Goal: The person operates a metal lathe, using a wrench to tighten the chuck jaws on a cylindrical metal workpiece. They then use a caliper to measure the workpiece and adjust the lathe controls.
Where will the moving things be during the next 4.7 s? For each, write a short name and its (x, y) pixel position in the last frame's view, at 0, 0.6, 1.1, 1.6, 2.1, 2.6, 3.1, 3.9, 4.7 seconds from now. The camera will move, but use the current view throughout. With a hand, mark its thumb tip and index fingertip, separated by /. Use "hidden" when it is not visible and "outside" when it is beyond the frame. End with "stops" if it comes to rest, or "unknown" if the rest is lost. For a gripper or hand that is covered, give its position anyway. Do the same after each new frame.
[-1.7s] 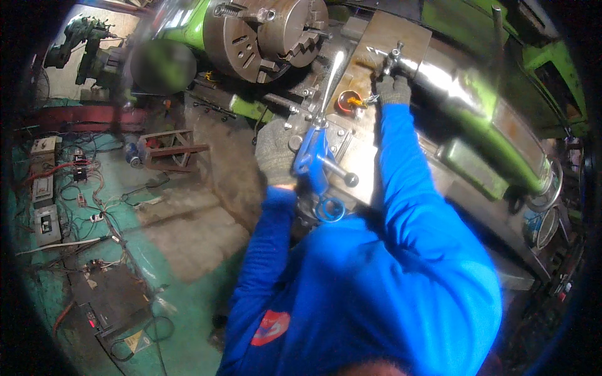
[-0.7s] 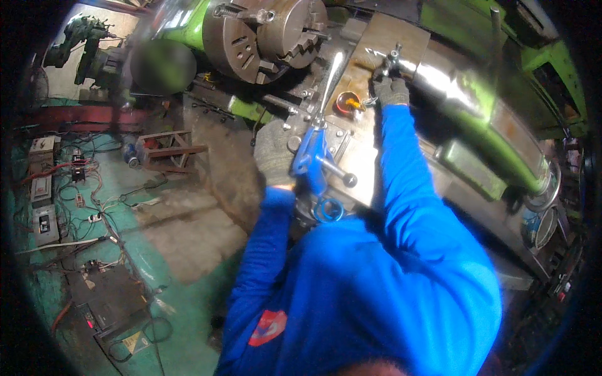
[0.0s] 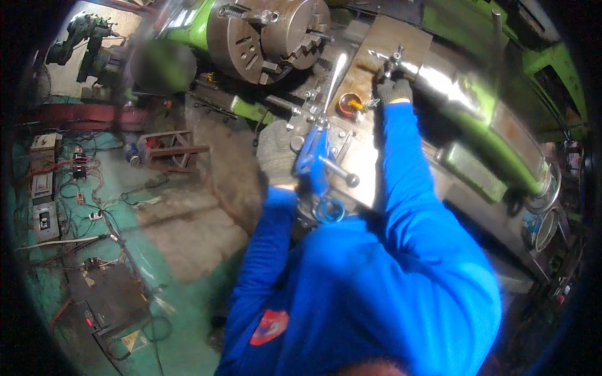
T-handle drill chuck key: (395, 61) (391, 61) (391, 61) (391, 61) (391, 61) (390, 60) (385, 63) (360, 81) (356, 87)
short steel extension pipe: hidden hidden hidden (408, 100) (397, 79) (388, 79) (393, 88) hidden hidden
left hand: (299, 134)/(289, 133) (298, 134)/(286, 137) (298, 133)/(288, 131) (300, 127)/(291, 123) (300, 120)/(295, 118) (292, 128)/(289, 121) (293, 131)/(289, 124) (292, 119)/(292, 118) (297, 117)/(297, 117)
right hand: (378, 82)/(380, 82) (404, 84)/(414, 77) (421, 98)/(437, 96) (414, 97)/(416, 100) (393, 96)/(398, 95) (379, 84)/(379, 85) (396, 88)/(400, 94) (400, 97)/(397, 89) (396, 86)/(396, 79)

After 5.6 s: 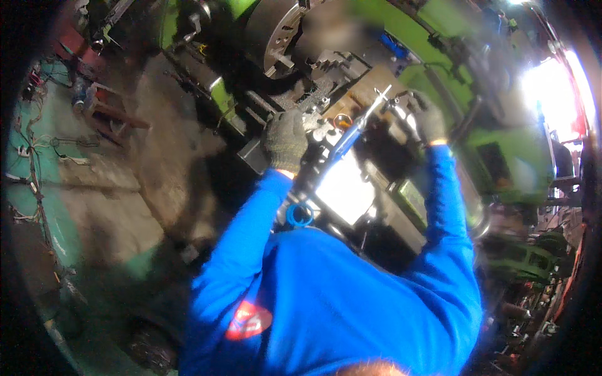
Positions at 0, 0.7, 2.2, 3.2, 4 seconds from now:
left hand: (300, 117)/(297, 114) (294, 123)/(291, 118) (311, 131)/(305, 128) (290, 131)/(287, 126) (318, 128)/(313, 130)
right hand: (409, 100)/(412, 92) (405, 91)/(400, 89) (399, 100)/(394, 98) (402, 98)/(400, 99) (405, 87)/(401, 94)

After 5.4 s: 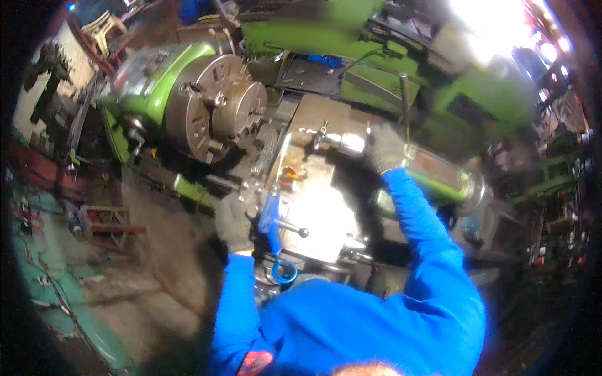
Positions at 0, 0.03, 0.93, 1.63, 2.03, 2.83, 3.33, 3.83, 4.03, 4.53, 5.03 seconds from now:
short steel extension pipe: (369, 132) (368, 131) hidden hidden hidden (375, 127) (376, 126) (377, 125) (377, 127) (372, 138) (361, 209)
left hand: (240, 200)/(238, 198) (240, 199)/(238, 197) (244, 204)/(244, 194) (245, 204)/(245, 194) (245, 204)/(243, 196) (246, 205)/(244, 198) (247, 204)/(244, 197) (245, 205)/(241, 196) (243, 203)/(239, 193) (248, 200)/(248, 192) (211, 202)/(210, 192)
right hand: (371, 141)/(371, 128) (372, 142)/(372, 129) (380, 129)/(389, 125) (380, 129)/(392, 124) (379, 128)/(389, 125) (374, 130)/(382, 128) (375, 129)/(384, 127) (375, 130)/(385, 128) (375, 130)/(383, 126) (372, 144)/(376, 127) (346, 306)/(354, 303)

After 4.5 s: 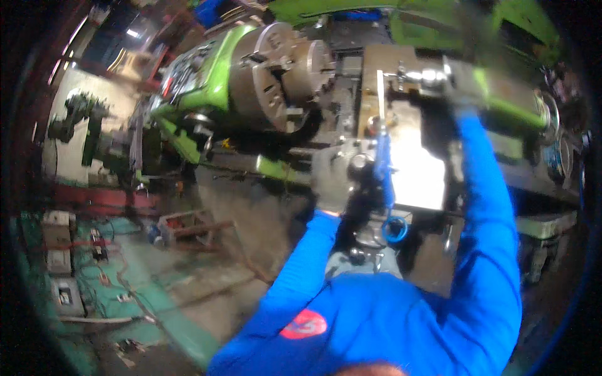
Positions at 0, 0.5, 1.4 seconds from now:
short steel extension pipe: (448, 71) (459, 146) (439, 289)
left hand: (344, 159)/(341, 151) (303, 171)/(300, 161) (219, 60)/(214, 56)
right hand: (449, 77)/(448, 59) (452, 260)/(459, 256) (446, 280)/(456, 272)

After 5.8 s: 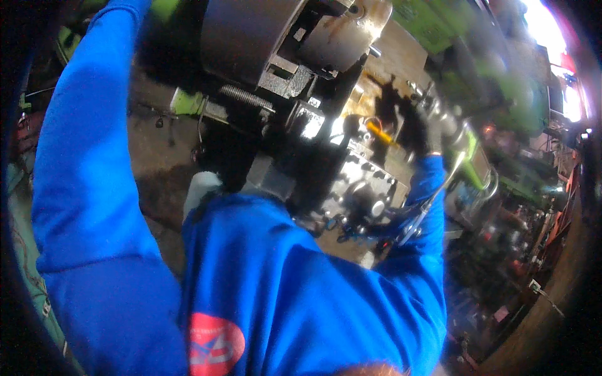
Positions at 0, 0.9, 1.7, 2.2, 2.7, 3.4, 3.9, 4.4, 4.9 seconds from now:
right hand: (410, 111)/(410, 100) (414, 104)/(413, 100) (411, 135)/(415, 130) (405, 165)/(409, 159) (370, 200)/(379, 194) (429, 97)/(431, 104) (437, 105)/(437, 98) (416, 115)/(411, 109) (405, 108)/(400, 97)

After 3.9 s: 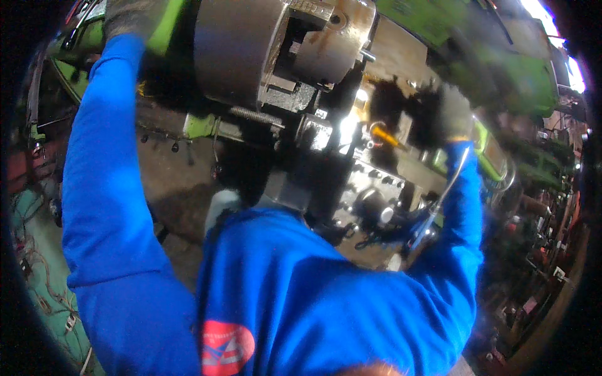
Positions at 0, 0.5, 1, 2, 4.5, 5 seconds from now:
right hand: (439, 96)/(439, 88) (421, 108)/(415, 103) (410, 102)/(402, 92) (480, 108)/(487, 110) unknown

